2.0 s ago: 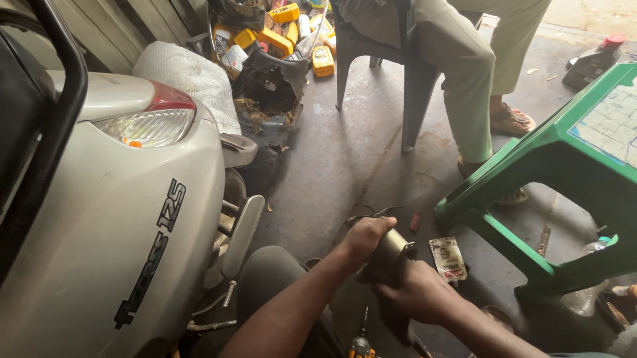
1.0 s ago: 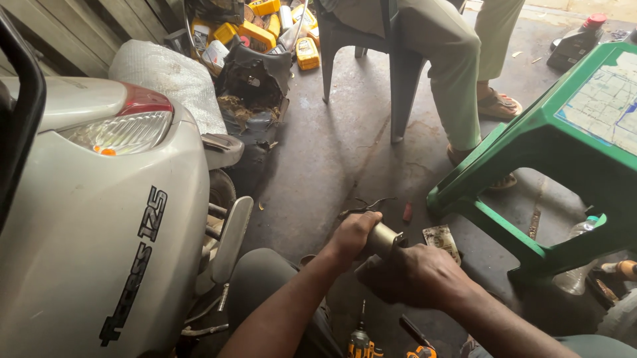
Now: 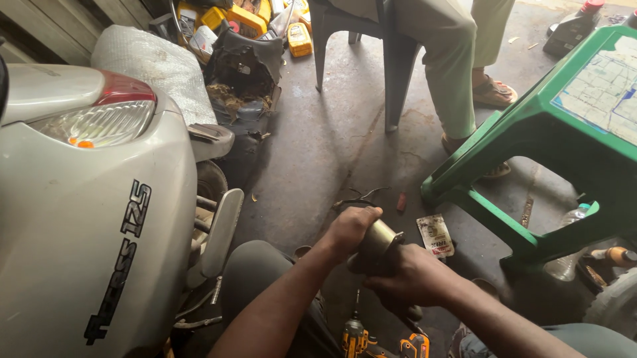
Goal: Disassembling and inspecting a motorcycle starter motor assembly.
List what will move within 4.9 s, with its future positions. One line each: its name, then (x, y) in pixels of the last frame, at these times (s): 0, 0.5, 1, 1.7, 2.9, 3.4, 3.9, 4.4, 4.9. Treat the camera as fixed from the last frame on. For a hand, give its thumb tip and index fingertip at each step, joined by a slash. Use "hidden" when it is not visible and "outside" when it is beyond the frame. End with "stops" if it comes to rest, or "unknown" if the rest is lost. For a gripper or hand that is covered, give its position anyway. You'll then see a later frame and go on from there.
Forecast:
right hand: (371, 285)/(371, 270) (365, 290)/(369, 267) (367, 284)/(365, 256) (370, 280)/(366, 262) (369, 284)/(370, 264) (370, 282)/(382, 260) (370, 282)/(369, 262) (366, 282)/(369, 262) (371, 277)/(369, 270)

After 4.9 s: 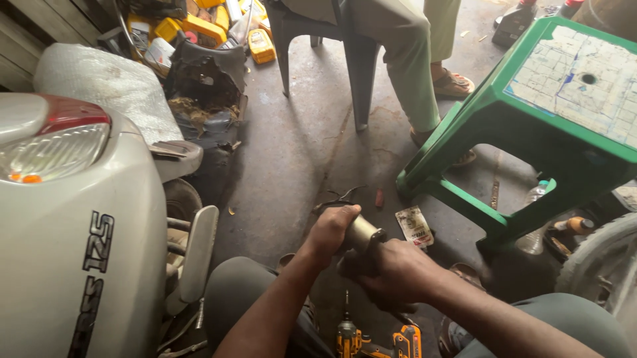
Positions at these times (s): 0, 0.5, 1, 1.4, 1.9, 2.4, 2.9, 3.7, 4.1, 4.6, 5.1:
cylindrical metal starter motor housing: (362, 233) (306, 214) (302, 217) (316, 217) (346, 231) (332, 225) (331, 224) (308, 209) (289, 208) (264, 198) (364, 220)
dark cleaning rag: (360, 265) (389, 256) (385, 263) (393, 253) (399, 252) (394, 243) (397, 238) (416, 220) (447, 258) (428, 273) (422, 270)
left hand: (354, 206)/(357, 224) (277, 183)/(310, 189) (269, 189)/(303, 182) (281, 193)/(307, 193) (316, 199)/(345, 199) (301, 198)/(333, 198) (300, 197)/(330, 197) (269, 181)/(305, 179) (246, 191)/(284, 185) (224, 201)/(255, 194) (328, 201)/(358, 183)
right hand: (352, 278)/(350, 271) (404, 273)/(390, 208) (393, 275)/(377, 254) (403, 260)/(379, 226) (406, 257)/(383, 231) (395, 256)/(383, 228) (403, 255)/(389, 220) (435, 201)/(437, 188) (425, 236)/(427, 205) (415, 284)/(420, 266) (350, 265)/(358, 196)

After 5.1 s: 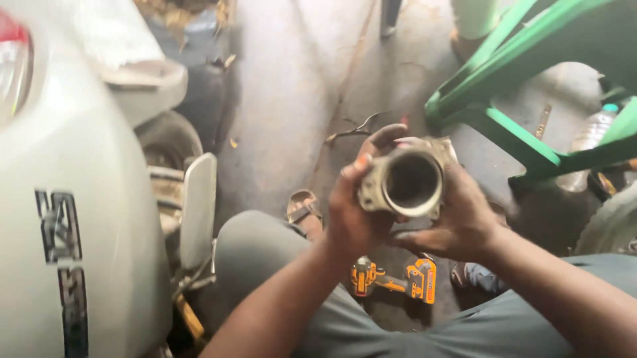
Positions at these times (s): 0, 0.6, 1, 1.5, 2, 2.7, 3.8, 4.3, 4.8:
cylindrical metal starter motor housing: (408, 181) (610, 116) (602, 146) outside (610, 103) (531, 129) hidden hidden hidden
starter motor armature assembly with cable: (358, 129) (358, 129) (385, 156) (524, 90) hidden (322, 162) (332, 168) (277, 165) (283, 169)
left hand: (360, 156)/(400, 128) (389, 146)/(372, 130) (360, 180)/(355, 163) (388, 122)/(398, 116) (349, 159)/(397, 157) (329, 160)/(371, 146) (322, 164)/(361, 145) (331, 167)/(363, 145) (347, 167)/(374, 172)
right hand: (387, 237)/(402, 147) (561, 149)/(570, 114) (559, 169)/(602, 126) (563, 122)/(578, 93) (519, 137)/(549, 115) (491, 167)/(520, 100) (386, 195)/(382, 172) (445, 140)/(450, 117) (411, 229)/(413, 182)

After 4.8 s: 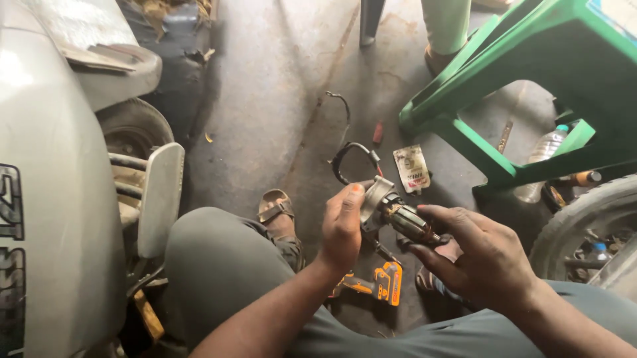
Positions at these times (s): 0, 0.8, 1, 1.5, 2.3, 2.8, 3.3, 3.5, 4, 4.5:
dark cleaning rag: (423, 236) (423, 236) (423, 236) (423, 236) (423, 236) (423, 236) (423, 236) (423, 236) (418, 224) (436, 206)
starter motor armature assembly with cable: (391, 209) (394, 195) (392, 200) (390, 201) (401, 182) (406, 191) (297, 193) (282, 225) (348, 229) (392, 224)
left hand: (357, 187)/(381, 193) (350, 188)/(354, 150) (361, 189)/(345, 147) (366, 197)/(355, 159) (356, 188)/(373, 171) (365, 193)/(379, 172) (285, 161)/(315, 152) (256, 153)/(284, 149) (307, 180)/(359, 173) (328, 199)/(401, 154)
right hand: (416, 251)/(422, 207) (435, 228)/(441, 193) (433, 221)/(423, 196) (432, 214)/(410, 192) (434, 219)/(450, 187) (478, 185)/(440, 190) (429, 118)/(429, 121) (399, 172)/(414, 169) (414, 216)/(425, 214) (419, 205)/(402, 186)

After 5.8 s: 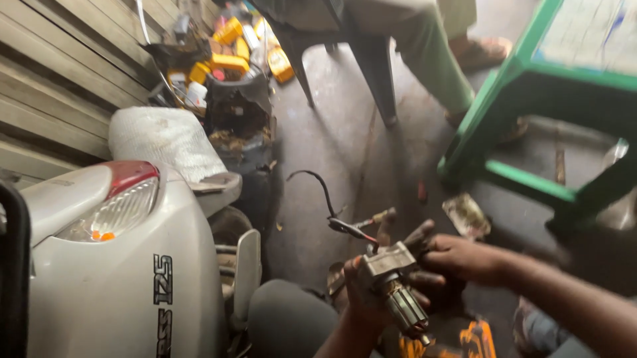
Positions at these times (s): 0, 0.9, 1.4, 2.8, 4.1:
dark cleaning rag: (438, 278) (415, 253) (434, 230) (444, 279) (444, 279)
starter motor armature assembly with cable: (395, 280) (400, 291) (414, 266) (404, 228) (407, 230)
left hand: (353, 256)/(390, 209) (374, 279)/(390, 244) (384, 251)/(401, 228) (384, 257)/(377, 219) (391, 261)/(375, 226)
right hand: (424, 260)/(412, 263) (421, 275)/(402, 260) (423, 242)/(425, 229) (446, 241)/(437, 235) (449, 249)/(445, 232)

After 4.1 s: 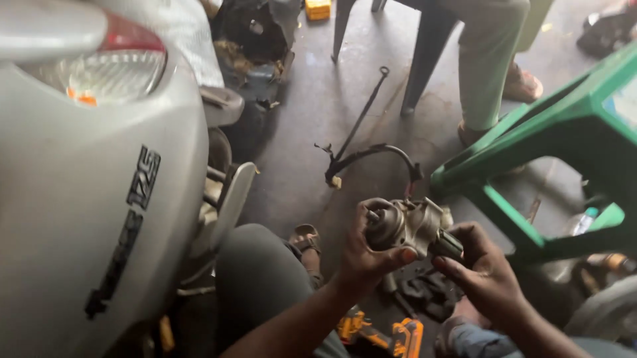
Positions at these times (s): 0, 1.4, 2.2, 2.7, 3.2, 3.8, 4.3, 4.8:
starter motor armature assembly with cable: (418, 229) (412, 226) (413, 235) (413, 237) (412, 233) (404, 229) (405, 235) (401, 232)
left hand: (411, 255)/(393, 211) (396, 243)/(389, 207) (398, 241)/(396, 218) (398, 243)/(394, 218) (397, 243)/(390, 216) (387, 237)/(390, 209) (392, 243)/(398, 212) (384, 233)/(391, 206)
right hand: (444, 262)/(441, 244) (452, 254)/(437, 248) (432, 258)/(432, 242) (441, 266)/(436, 248) (434, 263)/(446, 246) (425, 263)/(443, 240) (424, 272)/(430, 257) (415, 270)/(430, 251)

